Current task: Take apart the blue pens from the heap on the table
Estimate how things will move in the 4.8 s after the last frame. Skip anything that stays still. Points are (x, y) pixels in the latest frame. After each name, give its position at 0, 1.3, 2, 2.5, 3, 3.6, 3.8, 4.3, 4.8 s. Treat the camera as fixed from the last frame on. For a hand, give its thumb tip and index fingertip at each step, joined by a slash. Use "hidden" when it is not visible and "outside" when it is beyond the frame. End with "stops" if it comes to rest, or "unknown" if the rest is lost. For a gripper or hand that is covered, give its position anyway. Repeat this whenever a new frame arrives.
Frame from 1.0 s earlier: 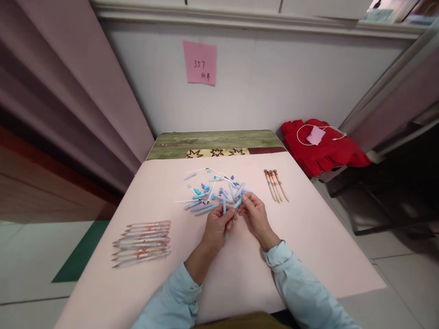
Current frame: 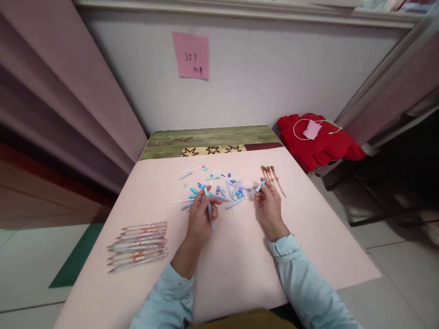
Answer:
blue pen upper barrel with teal end: (260, 186) (216, 200) (212, 200) (205, 197) (207, 197) (213, 200) (209, 198) stops
left hand: (212, 196)/(213, 189) (216, 196)/(214, 190) (211, 195)/(211, 192) (203, 193)/(204, 191) (205, 193)/(207, 191) (215, 197)/(216, 194) (210, 195)/(211, 195) stops
right hand: (262, 184)/(262, 179) (234, 211)/(234, 212) (228, 214)/(227, 213) (227, 215)/(225, 215) (240, 196)/(238, 195) (238, 193)/(239, 196) (238, 195)/(240, 197) (227, 215)/(227, 217) (225, 203)/(227, 205)

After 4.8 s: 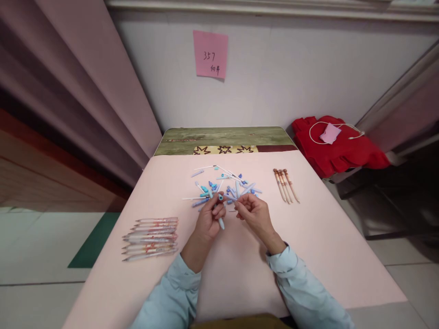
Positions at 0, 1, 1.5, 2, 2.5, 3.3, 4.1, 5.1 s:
light blue pen body: (217, 210) (209, 203) (217, 211) (218, 210) (218, 205) (226, 216) stops
blue pen upper barrel with teal end: (221, 197) (220, 197) (219, 197) (225, 199) (226, 198) (232, 203) (239, 202) (239, 211)
left hand: (219, 194)/(220, 195) (217, 192)/(214, 189) (218, 196)/(219, 196) (222, 195)/(221, 196) (225, 198)/(222, 189) (230, 202)/(228, 204) (234, 202)/(234, 200) (237, 202)/(233, 207)
right hand: (236, 203)/(237, 206) (240, 211)/(237, 209) (240, 201)/(240, 201) (233, 205)/(233, 204) (240, 207)/(240, 206) (240, 206)/(238, 205) (244, 204)/(246, 200) (238, 214)/(243, 224)

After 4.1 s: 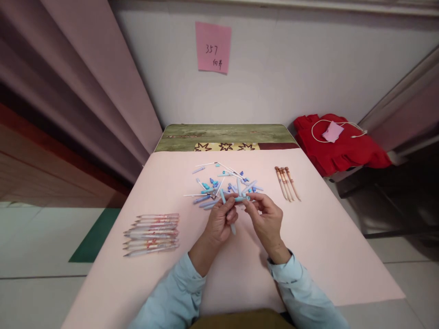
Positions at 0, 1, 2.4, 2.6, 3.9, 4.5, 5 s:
light blue pen body: (228, 212) (227, 212) (246, 219) stops
blue pen upper barrel with teal end: (241, 199) (240, 208) (257, 189) (257, 190) (262, 187) (257, 190) (256, 190)
left hand: (236, 199)/(236, 197) (239, 199)/(235, 204) (250, 216)/(253, 213) stops
right hand: (246, 201)/(248, 197) (240, 211)/(244, 221) (256, 191)/(252, 193) (255, 191)/(252, 195) (260, 188)/(258, 192) (256, 191)/(255, 196) (254, 191)/(253, 196)

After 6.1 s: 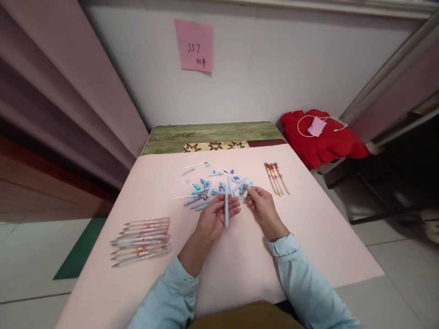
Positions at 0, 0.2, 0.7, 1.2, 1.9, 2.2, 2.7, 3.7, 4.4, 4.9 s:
light blue pen body: (226, 207) (226, 207) (219, 201) (220, 202) (215, 201) (218, 203) (219, 205) (226, 209) stops
blue pen upper barrel with teal end: (248, 189) (247, 189) (238, 199) (233, 212) (237, 218) (237, 218) (228, 212) stops
left hand: (227, 202)/(230, 197) (228, 202)/(228, 196) (219, 197)/(219, 190) (221, 200)/(222, 191) (215, 193)/(219, 192) (220, 195)/(223, 194) (220, 194)/(224, 195) (229, 201)/(233, 198) (235, 205)/(239, 203) (234, 204)/(238, 203)
right hand: (247, 188)/(248, 194) (246, 188)/(247, 195) (235, 198)/(239, 206) (230, 209)/(237, 216) (237, 210)/(242, 218) (240, 205)/(245, 211) (241, 190)/(244, 193) (241, 183)/(240, 180) (240, 183)/(240, 182) (237, 187)/(234, 184)

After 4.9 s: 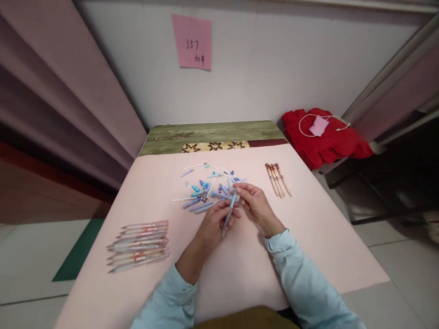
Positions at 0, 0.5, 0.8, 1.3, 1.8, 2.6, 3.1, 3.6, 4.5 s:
light blue pen body: (228, 215) (225, 214) (224, 212) (213, 205) (217, 207) (224, 213) (225, 214) (227, 222) (228, 218)
small blue pen cap: (235, 190) (231, 192) (229, 192) (244, 188) hidden hidden hidden hidden hidden
small pale blue pen part: hidden hidden hidden hidden hidden (234, 188) (229, 193) (247, 182) (236, 193)
left hand: (234, 208)/(238, 206) (229, 205)/(231, 200) (227, 203)/(230, 200) (213, 194)/(218, 197) (217, 196)/(222, 199) (227, 202)/(228, 203) (228, 199)/(230, 207) (235, 202)/(234, 212) (236, 203)/(234, 211)
right hand: (237, 190)/(234, 187) (229, 200)/(230, 201) (234, 196)/(230, 194) (246, 189)/(245, 191) (235, 196)/(235, 196) (236, 189)/(236, 191) (230, 195)/(233, 192) (248, 180)/(245, 180) (238, 187)/(235, 180)

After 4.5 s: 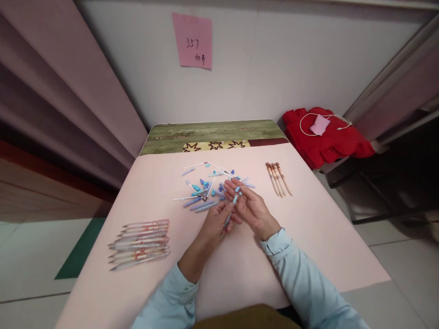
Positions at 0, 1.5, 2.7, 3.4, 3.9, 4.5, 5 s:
light blue pen body: (228, 218) (228, 213) (227, 211) (224, 213) (224, 212) (225, 217) (220, 207)
small pale blue pen part: (237, 192) (236, 190) (234, 191) (228, 194) (236, 181) (236, 185) (246, 186)
left hand: (236, 202)/(235, 211) (233, 200)/(234, 206) (232, 199)/(234, 206) (226, 197)/(232, 200) (225, 197)/(232, 203) (230, 199)/(234, 202) (220, 195)/(226, 197)
right hand: (239, 186)/(235, 180) (238, 187)/(238, 183) (235, 190)/(230, 183) (229, 196)/(224, 191) (244, 183)/(240, 181) (238, 188)/(238, 184) (265, 178)/(266, 176)

